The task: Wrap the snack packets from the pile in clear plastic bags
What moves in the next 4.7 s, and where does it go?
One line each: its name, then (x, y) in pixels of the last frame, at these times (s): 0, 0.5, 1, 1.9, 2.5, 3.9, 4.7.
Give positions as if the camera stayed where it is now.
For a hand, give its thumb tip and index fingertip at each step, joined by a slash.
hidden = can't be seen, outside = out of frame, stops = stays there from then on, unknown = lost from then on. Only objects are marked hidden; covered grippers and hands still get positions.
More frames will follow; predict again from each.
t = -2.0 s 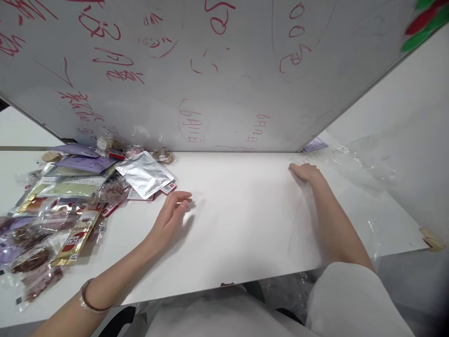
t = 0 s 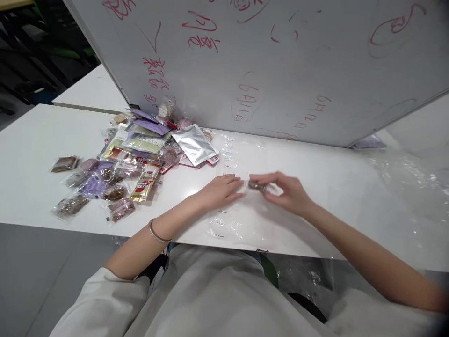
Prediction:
clear plastic bag: (240, 198) (243, 188) (238, 191) (239, 184) (247, 183) stops
small round brown snack packet: (256, 185) (245, 208) (244, 207) (244, 200) (244, 196) (244, 199) (243, 191)
small brown snack packet: (208, 136) (208, 136) (205, 137) (247, 198) (252, 198) (251, 199) (250, 192)
left hand: (242, 194)/(245, 184) (244, 223)/(251, 198) (245, 215)/(248, 198) (232, 239)/(245, 206) (240, 187)/(232, 198) (236, 209)/(239, 193) (233, 197)/(236, 186)
right hand: (260, 188)/(254, 182) (260, 176)/(250, 178) (205, 139)/(203, 135) (254, 235)/(245, 218) (262, 187)/(263, 198) (263, 210)/(253, 197) (263, 203)/(255, 192)

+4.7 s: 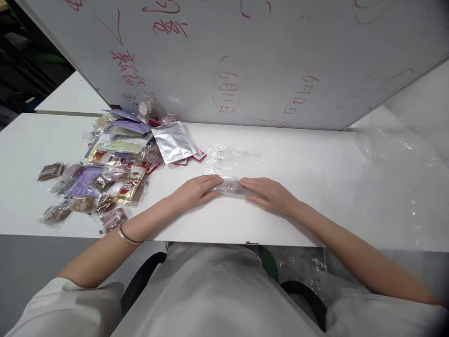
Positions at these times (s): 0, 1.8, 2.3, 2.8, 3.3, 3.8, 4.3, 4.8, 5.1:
clear plastic bag: (232, 180) (448, 116) hidden hidden hidden hidden hidden hidden hidden
small round brown snack packet: (229, 186) (446, 120) hidden hidden hidden hidden hidden hidden hidden
small brown snack packet: (232, 186) (448, 120) hidden hidden hidden hidden hidden hidden hidden
large clear plastic bag: hidden (349, 190) (349, 190) (349, 157) (238, 169) (250, 193) (238, 194) (233, 199) (233, 199)
silver and pale green foil pouch: (174, 142) (174, 142) (174, 142) (174, 142) (174, 142) (174, 142) (174, 141) (176, 123) (253, 179)
left hand: (219, 193)/(223, 181) (230, 186)/(234, 163) (232, 185)/(236, 165) (227, 173)/(226, 150) (198, 172)/(211, 163) (196, 206)/(207, 203) (179, 164)/(182, 148) (161, 149)/(171, 143) (199, 173)/(208, 180)
right hand: (250, 197)/(242, 186) (427, 125)/(415, 125) (359, 122)/(368, 122) (307, 126)/(297, 126) (244, 184)/(241, 188) (235, 184)/(233, 164) (240, 170)/(243, 152) (247, 160)/(257, 130) (254, 173)/(257, 167)

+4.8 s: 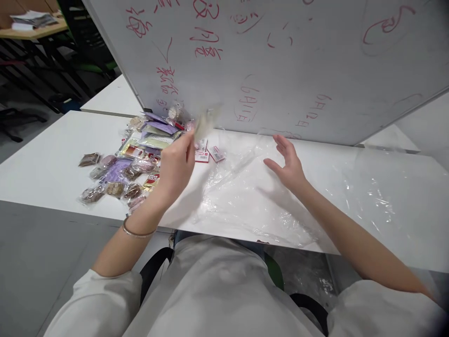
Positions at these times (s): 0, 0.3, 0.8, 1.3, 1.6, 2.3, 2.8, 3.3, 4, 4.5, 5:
large clear plastic bag: (249, 195) (249, 195) (249, 195) (249, 195) (249, 201) (256, 185) (255, 182) (251, 183) (250, 179) (255, 185) (243, 179)
silver and pale green foil pouch: (206, 124) (267, 181) (249, 197) (248, 195) (258, 194) (257, 194) (257, 191) (254, 187) (254, 180) (251, 185) (243, 179)
small red and white sachet: (201, 156) (201, 156) (203, 158) (245, 166) (256, 189) (253, 187) (252, 180) (252, 179) (251, 177) (243, 174) hidden
left hand: (194, 144)/(201, 140) (222, 168)/(228, 177) (202, 166)/(206, 153) (238, 176)/(240, 165) (247, 203)/(247, 195) (214, 185)/(219, 183) (222, 200)/(231, 190) (217, 176)/(219, 175) (213, 176)/(216, 177) (218, 196)/(225, 182) (208, 185)/(225, 173)
right hand: (264, 161)/(274, 136) (270, 174)/(271, 170) (247, 208)/(252, 180) (252, 201)/(261, 171) (269, 244)/(262, 222) (294, 192)/(293, 198) (288, 208)/(276, 189) (285, 185)/(282, 190) (288, 181)/(280, 182) (277, 196)/(287, 174) (261, 182)/(253, 172)

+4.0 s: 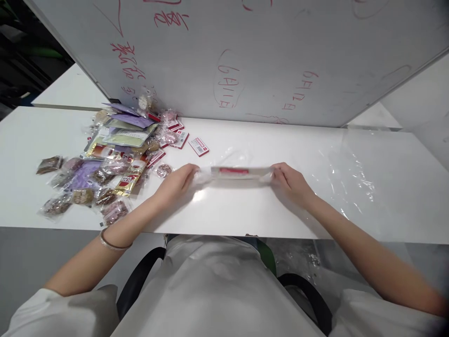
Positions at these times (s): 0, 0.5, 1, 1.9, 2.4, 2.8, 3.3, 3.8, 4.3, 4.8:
large clear plastic bag: (234, 173) (239, 179) (226, 174) (235, 167) outside (380, 113) (373, 121) stops
silver and pale green foil pouch: (239, 173) (235, 179) (226, 174) (234, 167) outside (379, 113) (373, 121) stops
clear plastic bag: hidden hidden hidden hidden (336, 180) (336, 180) (320, 188) (229, 185) (221, 169) (244, 169)
left hand: (194, 173)/(199, 172) (201, 193)/(209, 178) (190, 182)/(208, 168) (228, 175)/(240, 168) (216, 158)/(220, 145) (207, 154)/(213, 148) (212, 177)/(218, 173) (207, 171)/(209, 176) (199, 153)/(212, 157) (196, 154)/(210, 149)
right hand: (274, 171)/(266, 172) (264, 187)/(273, 163) (246, 175)/(238, 164) (251, 183)/(235, 167) (433, 118)/(401, 106) (353, 116)/(371, 107) (330, 136)/(328, 147) (215, 258)/(199, 244) (254, 154)/(260, 161) (260, 157)/(269, 159)

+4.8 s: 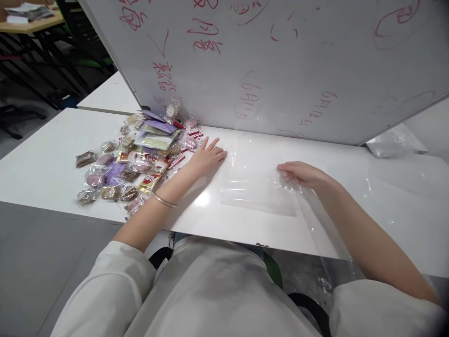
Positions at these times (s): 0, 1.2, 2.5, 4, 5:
clear plastic bag: (260, 178) (251, 195) (243, 189) (242, 184) (241, 180)
small red and white sachet: hidden (239, 194) (238, 196) (237, 213) (241, 199)
pink snack in clear wrapper: (135, 206) (135, 206) (247, 210) (242, 206) (241, 200)
left hand: (213, 160)/(226, 156) (234, 205)/(248, 192) (245, 220)/(250, 206) (226, 218)/(239, 205) (224, 212)/(237, 198)
right hand: (275, 168)/(284, 171) (268, 182)/(265, 185) (263, 210)/(248, 199) (257, 210)/(245, 201) (262, 219)/(251, 204)

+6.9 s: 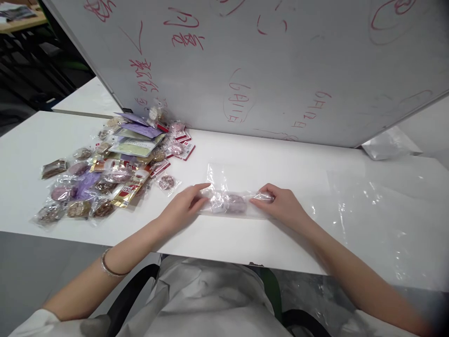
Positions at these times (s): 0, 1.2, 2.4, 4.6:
clear plastic bag: (230, 195) (231, 197) (232, 193) (396, 139)
pink snack in clear wrapper: (231, 203) (231, 198) (230, 192) hidden
left hand: (206, 198)/(209, 184) (208, 202)/(221, 191) (241, 210)/(241, 188) (223, 193)/(232, 184)
right hand: (252, 199)/(258, 194) (253, 201)/(246, 193) (251, 183)/(254, 175) (373, 143)/(390, 149)

